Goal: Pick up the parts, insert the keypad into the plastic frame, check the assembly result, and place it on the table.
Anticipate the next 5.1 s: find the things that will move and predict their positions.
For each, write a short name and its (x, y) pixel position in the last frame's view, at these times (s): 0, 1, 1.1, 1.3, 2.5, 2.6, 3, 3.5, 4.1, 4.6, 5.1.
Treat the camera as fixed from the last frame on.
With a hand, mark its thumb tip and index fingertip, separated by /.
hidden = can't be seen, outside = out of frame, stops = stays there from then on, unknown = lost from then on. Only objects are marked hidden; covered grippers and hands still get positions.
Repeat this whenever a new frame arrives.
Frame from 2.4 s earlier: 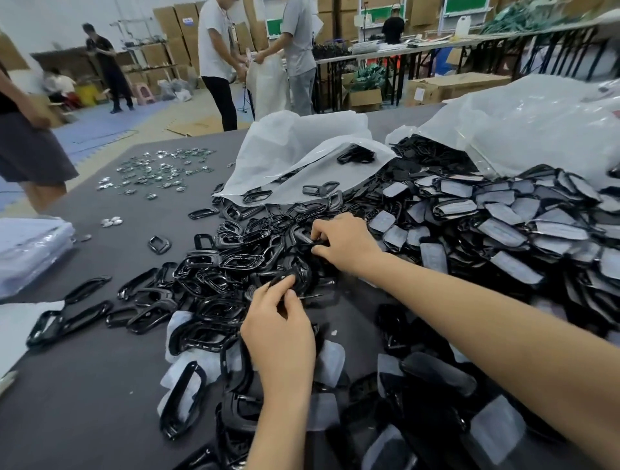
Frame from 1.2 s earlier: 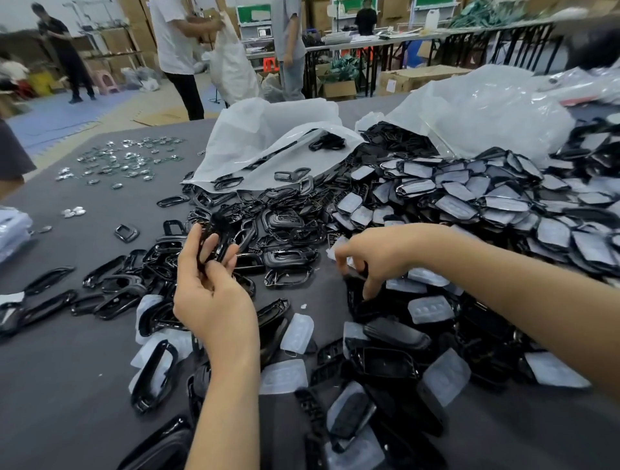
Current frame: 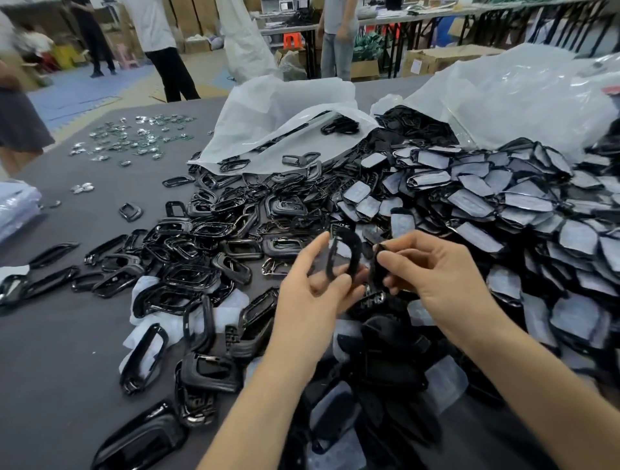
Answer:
black plastic key fob frame: (343, 254) (362, 264) (361, 263) (340, 253) (335, 273) (329, 284) (311, 284) (329, 283) (349, 277) (365, 281) (363, 285)
black keypad insert: (377, 266) (380, 267) (378, 266) (366, 259) (367, 266) (364, 264) (375, 244) (383, 238) (355, 267) (364, 279) (365, 284)
left hand: (345, 279)/(334, 232) (377, 291)/(380, 250) (373, 290)/(381, 254) (346, 270)/(349, 233) (311, 245)/(324, 248) (304, 244)/(322, 247) (304, 255)/(308, 249) (324, 255)/(310, 236) (328, 263)/(340, 253) (344, 265)/(359, 257) (358, 282)/(365, 269)
right hand: (375, 260)/(378, 257) (386, 258)/(383, 254) (385, 258)/(383, 255) (378, 263)/(385, 259) (373, 267)/(377, 261) (371, 270)/(375, 263) (399, 243)/(396, 257) (406, 246)/(404, 255) (362, 269)/(367, 273) (363, 279)/(379, 280) (365, 289)/(367, 277)

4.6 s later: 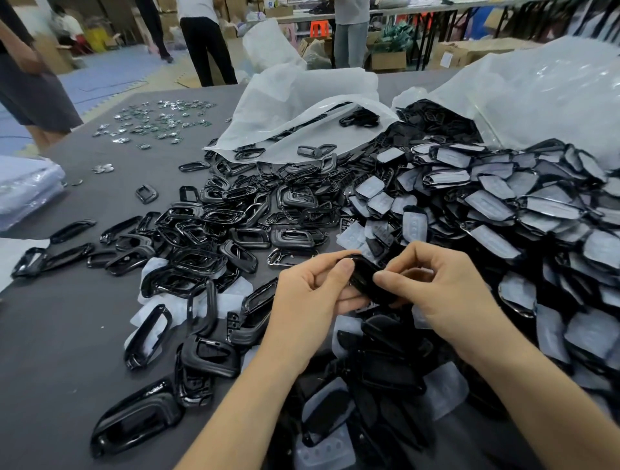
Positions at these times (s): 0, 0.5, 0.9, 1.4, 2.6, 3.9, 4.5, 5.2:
black plastic key fob frame: (369, 279) (367, 283) (347, 277) (218, 244) (349, 283) (349, 287) (350, 292) (362, 273)
black keypad insert: (368, 276) (369, 282) (349, 276) (220, 244) (349, 283) (350, 288) hidden hidden
translucent silicone button pad: hidden hidden hidden hidden (377, 253) (385, 270) (361, 290) (361, 275)
left hand: (349, 261)/(365, 254) (362, 279)/(371, 267) (354, 268)/(366, 257) (211, 236)/(213, 225) (353, 273)/(367, 260) (351, 275)/(365, 261) (363, 271)/(371, 252) (374, 276)/(385, 262)
right hand: (368, 277)/(383, 279) (369, 287)/(371, 275) (351, 284)/(369, 280) (280, 319)/(284, 292) (382, 257)/(376, 249) (395, 256)/(392, 243) (358, 273)/(364, 272) (372, 261)/(376, 259)

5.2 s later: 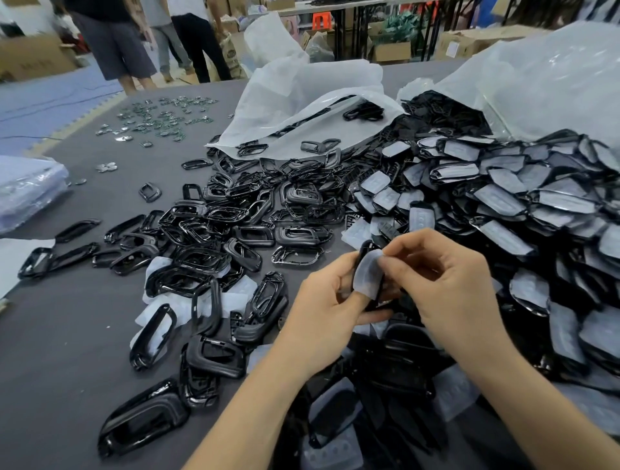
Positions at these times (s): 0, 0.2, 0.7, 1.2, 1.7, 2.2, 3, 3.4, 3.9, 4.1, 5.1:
black plastic key fob frame: (368, 271) (371, 273) (373, 280) (385, 285) (374, 287) (370, 281) (389, 273) (369, 265) (376, 270) (376, 267) (385, 260)
black keypad insert: hidden hidden hidden hidden hidden hidden hidden (369, 265) (376, 268) (376, 265) (386, 257)
translucent silicone button pad: (367, 274) (367, 278) (370, 284) (382, 287) (374, 287) (370, 281) (390, 273) hidden hidden hidden hidden
left hand: (380, 274)/(391, 260) (384, 275)/(396, 263) (384, 284)/(398, 263) (387, 316)/(410, 289) (371, 271)/(400, 289) (362, 264)/(385, 271) (374, 294)/(384, 261) (355, 255)/(367, 250) (352, 259)/(374, 256) (354, 269)/(354, 236) (355, 258)/(354, 239)
right hand: (378, 259)/(382, 258) (375, 262)/(381, 258) (374, 270)/(388, 260) (387, 279)/(390, 269) (389, 279)/(378, 263) (385, 265)/(379, 268) (392, 263)/(391, 260) (392, 267)/(376, 257) (393, 261)/(395, 267) (392, 260)/(391, 266) (405, 251)/(397, 263)

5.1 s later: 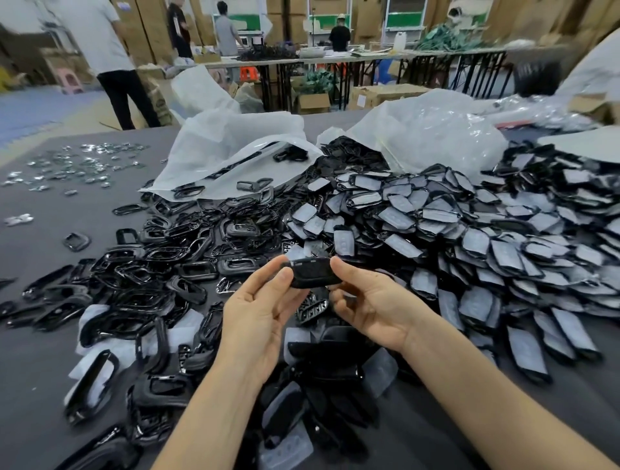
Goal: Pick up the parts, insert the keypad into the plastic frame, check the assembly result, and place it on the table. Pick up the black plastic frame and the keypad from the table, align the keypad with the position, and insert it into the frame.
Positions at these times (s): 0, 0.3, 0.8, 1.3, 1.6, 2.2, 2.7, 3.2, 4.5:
black plastic key fob frame: (313, 272) (339, 273) (340, 280) (457, 215) hidden hidden hidden hidden hidden
black keypad insert: (313, 270) (339, 271) (340, 280) hidden hidden hidden hidden hidden hidden
black plastic key fob frame: hidden hidden hidden hidden (301, 310) (206, 274) (220, 282) (248, 284) (293, 278)
black keypad insert: hidden hidden hidden hidden hidden hidden hidden (277, 303) (309, 278)
left hand: (288, 275)/(287, 260) (311, 278)/(312, 255) (313, 281)/(317, 260) (297, 302)/(297, 276) (291, 313)/(301, 280) (194, 268)/(204, 248) (214, 276)/(213, 259) (233, 264)/(226, 250) (286, 283)/(279, 242)
right hand: (326, 263)/(322, 273) (357, 261)/(351, 277) (370, 273)/(377, 296) (453, 205)/(467, 210) (446, 222)/(460, 223) (268, 266)/(269, 264) (253, 269)/(253, 256) (274, 311)/(281, 306) (307, 270)/(308, 278)

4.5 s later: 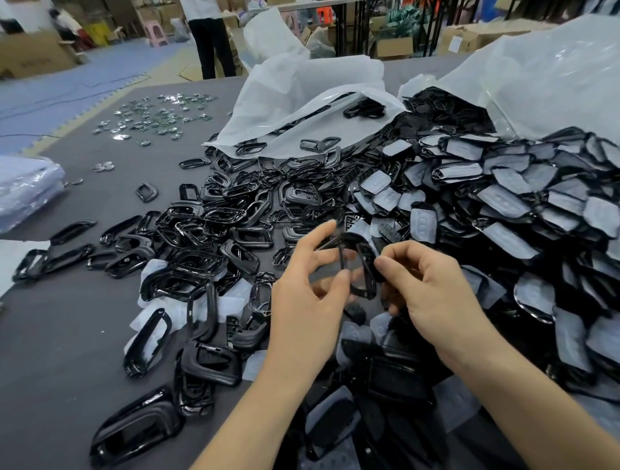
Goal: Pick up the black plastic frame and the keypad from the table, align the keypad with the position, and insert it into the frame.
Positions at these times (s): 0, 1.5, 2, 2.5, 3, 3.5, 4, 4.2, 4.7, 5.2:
black plastic key fob frame: (356, 266) (353, 245) (365, 256) (369, 259) (360, 259) (367, 262) (362, 264) (366, 267) (364, 271) (284, 250)
black keypad insert: (376, 266) (405, 235) (386, 236) (381, 255) (371, 256) (369, 260) (364, 262) (369, 265) (368, 269) (286, 250)
left hand: (347, 269)/(345, 221) (336, 260)/(337, 247) (343, 265)/(373, 255) (366, 266)/(382, 246) (358, 271)/(374, 246) (368, 272)/(385, 252) (356, 270)/(363, 229) (358, 273)/(370, 237) (367, 280)/(373, 233) (285, 243)/(282, 237)
right hand: (374, 257)/(375, 268) (385, 242)/(375, 234) (372, 259)/(369, 257) (369, 263)/(366, 237) (373, 255)/(375, 258) (366, 258)/(381, 260) (364, 258)/(370, 271) (369, 257)/(372, 273) (364, 262)/(368, 263) (352, 287)/(340, 266)

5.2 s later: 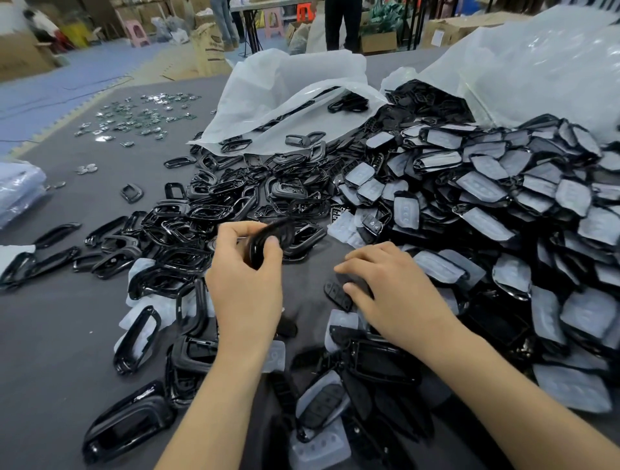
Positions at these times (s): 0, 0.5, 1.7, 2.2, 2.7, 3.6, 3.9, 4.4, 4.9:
black plastic key fob frame: (269, 242) (278, 237) (315, 258) (324, 261) (336, 257) (329, 259) (325, 255) (329, 253) (339, 252)
black keypad insert: (271, 242) (278, 237) (313, 258) (322, 260) (324, 260) (326, 259) (324, 255) (327, 253) (337, 252)
translucent silicone button pad: hidden hidden (371, 248) (375, 254) (347, 272) (380, 236) (376, 254) (360, 287) (363, 287)
left hand: (270, 236)/(266, 229) (282, 231)/(283, 238) (315, 252)/(323, 248) (326, 255)/(338, 244) (352, 255)/(333, 278) (335, 262)/(336, 250) (331, 259)/(326, 249) (338, 256)/(339, 252) (347, 252)/(347, 261)
right hand: (338, 276)/(326, 256) (324, 323)/(329, 317) (364, 250)/(355, 231) (362, 239)/(360, 236) (346, 259)/(352, 250) (387, 225)/(396, 217) (380, 240)/(373, 239) (339, 265)/(342, 275) (342, 267)/(352, 279)

